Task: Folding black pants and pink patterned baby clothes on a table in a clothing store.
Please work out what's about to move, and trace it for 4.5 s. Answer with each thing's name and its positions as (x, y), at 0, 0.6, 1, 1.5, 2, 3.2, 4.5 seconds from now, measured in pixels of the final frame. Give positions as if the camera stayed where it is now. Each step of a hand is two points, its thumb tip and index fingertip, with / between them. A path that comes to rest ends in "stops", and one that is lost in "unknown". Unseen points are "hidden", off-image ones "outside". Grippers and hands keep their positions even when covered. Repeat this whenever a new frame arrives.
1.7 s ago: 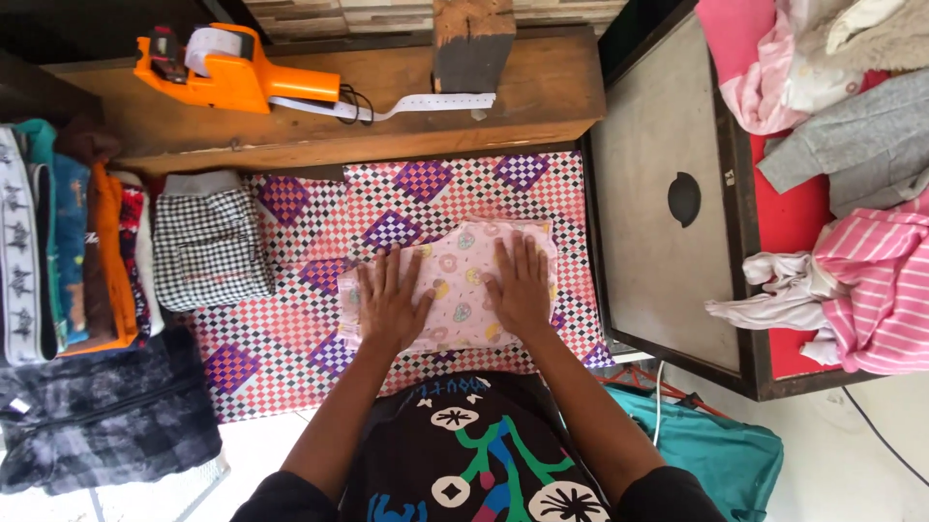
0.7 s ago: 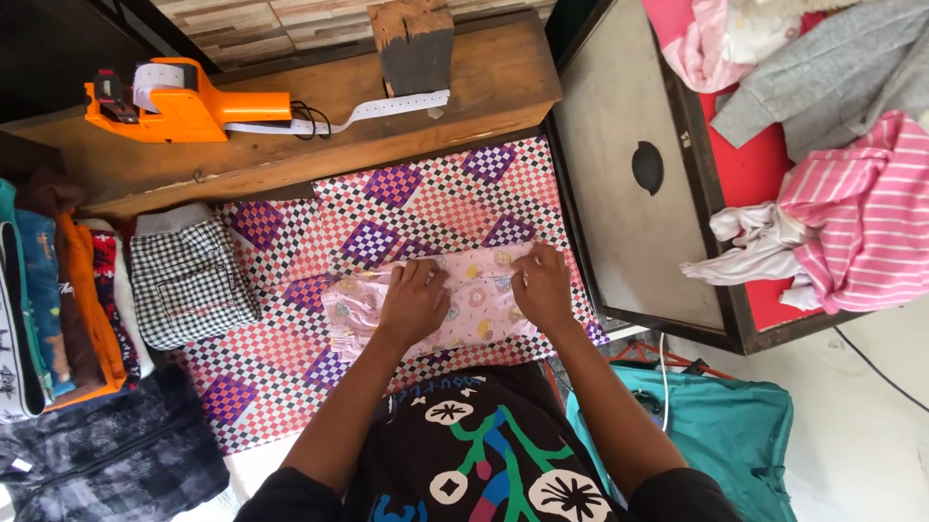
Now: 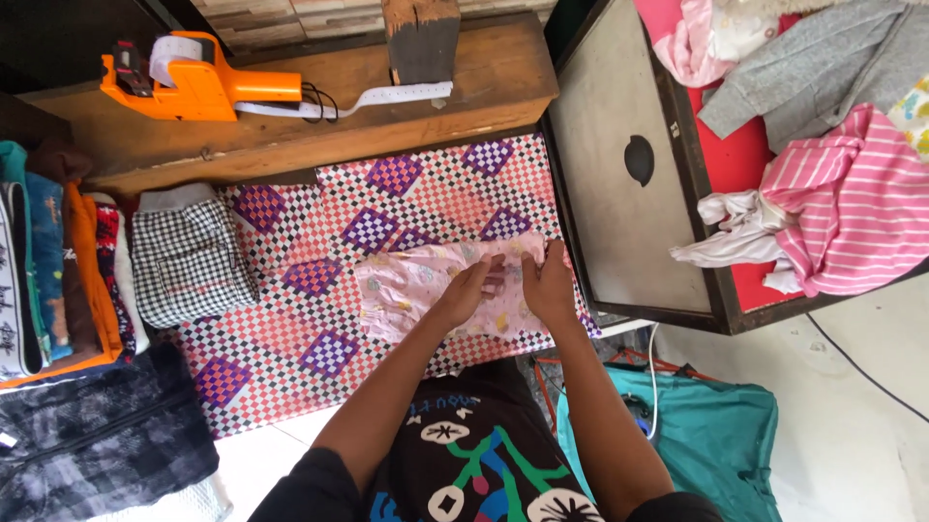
light pink patterned baby pants: (450, 287) (421, 287) (425, 282) (452, 263) (449, 265) (178, 238) (187, 251)
left hand: (485, 254)/(504, 260) (410, 303)/(388, 266) (414, 255)/(425, 255) (412, 288)/(401, 278) (422, 288)/(408, 272) (148, 280)/(108, 247) (392, 335)/(414, 320)
right hand: (523, 257)/(537, 252) (456, 298)/(475, 268) (447, 299)/(436, 271) (470, 337)/(462, 325) (460, 290)/(486, 264) (225, 272)/(226, 232) (431, 342)/(427, 329)

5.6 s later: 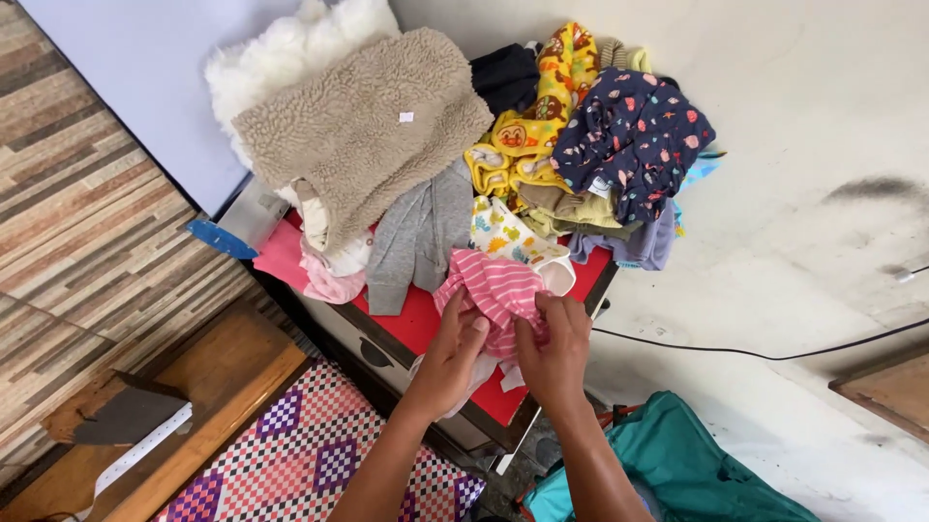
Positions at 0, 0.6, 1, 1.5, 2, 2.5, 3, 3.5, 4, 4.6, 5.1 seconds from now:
pink and white striped baby garment: (496, 294) (426, 446) outside outside outside outside outside outside outside outside outside
left hand: (487, 318)/(467, 284) outside/(384, 497) outside outside outside outside outside outside outside outside outside
right hand: (521, 315)/(532, 305) (462, 416)/(427, 409) outside/(357, 506) outside/(320, 501) outside outside/(278, 511) outside outside outside outside outside

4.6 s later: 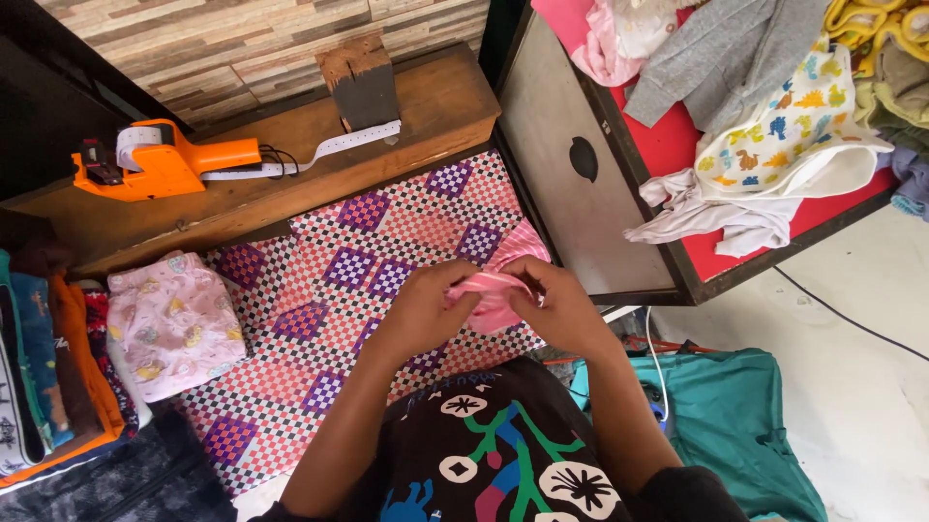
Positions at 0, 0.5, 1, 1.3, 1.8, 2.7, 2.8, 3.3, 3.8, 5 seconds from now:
pink and white striped baby garment: (496, 290) (492, 288) (491, 294) (488, 296) (486, 287) (519, 296) (507, 293) (513, 281) (492, 307) (510, 258)
left hand: (474, 296)/(486, 283) (487, 324)/(492, 259) (465, 296)/(470, 247) (469, 275)/(481, 276) (464, 289)/(455, 232) (497, 303)/(504, 287) (480, 280)/(487, 274) (526, 337)/(502, 296) (465, 258)/(509, 261) (487, 245)/(498, 281)
right hand: (513, 295)/(499, 280) (513, 285)/(511, 307) (519, 288)/(500, 268) (511, 315)/(503, 260) (519, 302)/(494, 264) (512, 291)/(503, 294) (515, 304)/(508, 283) (534, 273)/(546, 281) (507, 309)/(500, 283) (526, 304)/(539, 263)

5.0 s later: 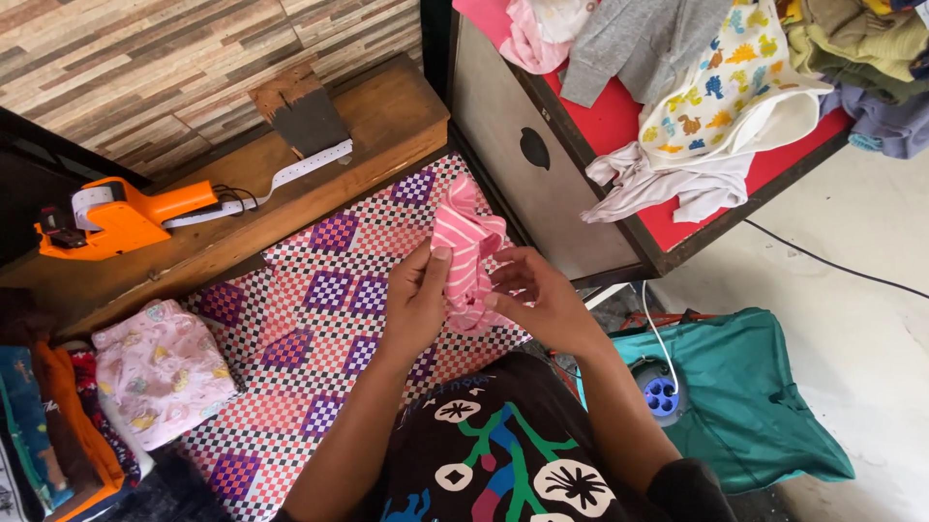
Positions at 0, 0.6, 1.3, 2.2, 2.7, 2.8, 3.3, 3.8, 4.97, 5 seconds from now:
pink and white striped baby garment: (464, 258) (474, 282) (437, 264) (462, 276) (467, 308) (466, 308) (460, 304) (463, 305) (451, 302) (451, 301)
left hand: (436, 250)/(454, 283) (408, 258)/(435, 257) (349, 255)/(382, 245) (488, 319)/(475, 278) (459, 318)/(461, 316) (460, 318)/(453, 323) (432, 331)/(450, 285) (435, 327)/(459, 298) (457, 271)/(438, 290) (456, 270)/(438, 288)
right hand: (488, 301)/(498, 259) (558, 223)/(532, 244) (504, 268)/(499, 266) (478, 314)/(473, 263) (477, 288)/(476, 260) (471, 294)/(472, 262) (514, 250)/(498, 251) (514, 266)/(507, 242) (464, 300)/(475, 292) (463, 298)/(473, 290)

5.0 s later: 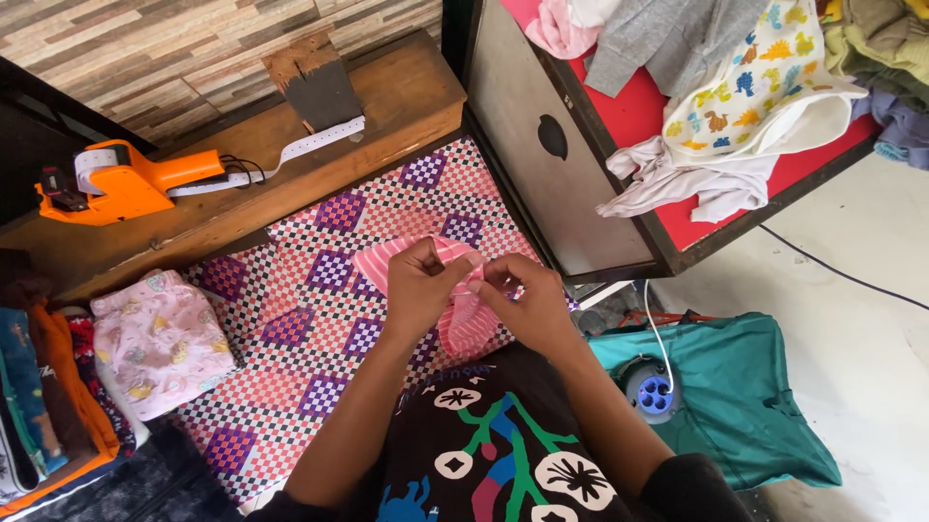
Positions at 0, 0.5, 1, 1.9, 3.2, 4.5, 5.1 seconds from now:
pink and white striped baby garment: (457, 287) (459, 262) (473, 244) (469, 256) (468, 242) (463, 242) (464, 254)
left hand: (463, 256)/(444, 273) (426, 233)/(431, 242) (441, 234)/(439, 225) (444, 246)/(444, 206) (461, 275)/(466, 271) (435, 288)/(431, 266) (444, 281)/(458, 270)
right hand: (469, 285)/(480, 277) (509, 251)/(503, 255) (533, 234)/(521, 238) (535, 235)/(500, 246) (482, 286)/(488, 278) (468, 302)/(462, 269) (483, 248)/(473, 193)

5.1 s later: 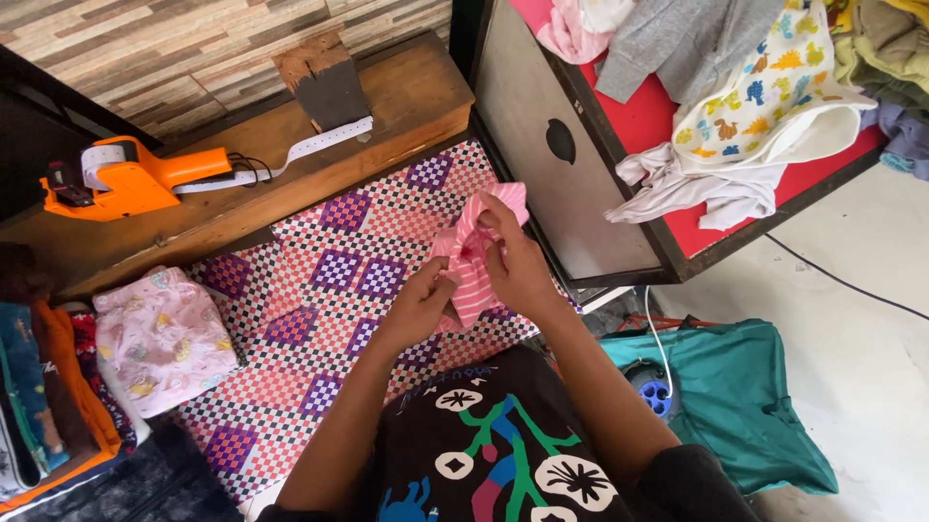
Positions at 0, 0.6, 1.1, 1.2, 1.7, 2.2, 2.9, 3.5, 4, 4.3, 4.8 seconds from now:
pink and white striped baby garment: (473, 254) (474, 251) (471, 253) (471, 254) (472, 253) (473, 254) (464, 294) (444, 263) (449, 261) (449, 259) (455, 253)
left hand: (452, 280)/(466, 270) (463, 291)/(468, 286) (454, 285)/(463, 291) (456, 287)/(462, 288) (462, 281)/(467, 279) (452, 259)/(467, 275) (455, 284)/(463, 251) (455, 283)/(466, 286) (479, 310)/(474, 293) (474, 294)/(472, 281) (450, 264)/(456, 262)
right hand: (493, 249)/(485, 193) (477, 289)/(471, 281) (474, 293)/(467, 283) (475, 297)/(469, 286) (478, 290)/(478, 284) (478, 285)/(480, 279) (489, 279)/(482, 280) (465, 298)/(468, 305) (490, 262)/(489, 274) (503, 253)/(499, 261) (471, 291)/(469, 283)

